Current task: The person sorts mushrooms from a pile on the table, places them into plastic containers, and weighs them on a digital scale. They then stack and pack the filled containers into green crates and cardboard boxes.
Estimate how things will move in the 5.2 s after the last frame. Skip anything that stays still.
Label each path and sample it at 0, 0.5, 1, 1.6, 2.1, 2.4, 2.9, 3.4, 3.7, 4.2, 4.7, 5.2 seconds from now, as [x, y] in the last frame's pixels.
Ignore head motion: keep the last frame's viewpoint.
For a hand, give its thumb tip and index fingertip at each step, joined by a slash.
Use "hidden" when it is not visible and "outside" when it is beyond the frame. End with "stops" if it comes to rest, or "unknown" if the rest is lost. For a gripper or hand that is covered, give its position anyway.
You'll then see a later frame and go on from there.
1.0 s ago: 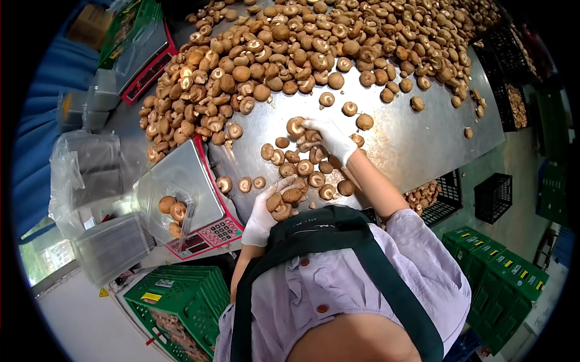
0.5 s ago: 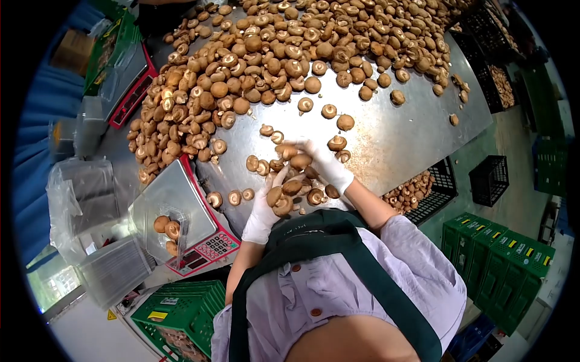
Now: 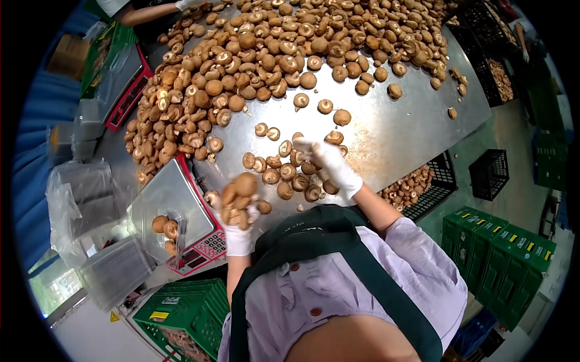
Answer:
handful of brown mushrooms: [238, 200] [150, 250] [157, 229] stops
round brown mushroom: [270, 176] [270, 176] [270, 176] [259, 172] [249, 164] [255, 171] [253, 182] [248, 154] [248, 154] [244, 177] hidden hidden
round brown mushroom: [342, 117] [342, 117] [342, 117] [342, 117] [294, 120] [297, 118] hidden hidden hidden hidden hidden hidden
round brown mushroom: [308, 80] [308, 80] [308, 80] [308, 80] [308, 80] [288, 92] hidden hidden hidden hidden hidden hidden
cluster of shiitake mushrooms: hidden hidden hidden hidden hidden hidden [290, 98] [293, 99] [293, 95] [271, 124] [265, 171] [215, 198]
left hand: [214, 200]/[232, 180] [142, 251]/[135, 239] [182, 209]/[177, 205] [245, 177]/[252, 163] [245, 155]/[243, 142] [256, 173]/[260, 162] [248, 160]/[261, 150] [239, 133]/[228, 122] [226, 138]/[221, 127] [225, 154]/[243, 139] [241, 170]/[266, 160] [195, 216]/[204, 186]
right hand: [311, 147]/[298, 139] [355, 121]/[352, 114] [300, 149]/[299, 134] [322, 97]/[325, 88] [297, 131]/[298, 121] [291, 96]/[296, 81] [277, 119]/[278, 115] [292, 103]/[297, 93] [291, 95]/[289, 91] [269, 113]/[259, 112] [264, 185]/[252, 155] [246, 167]/[237, 151]

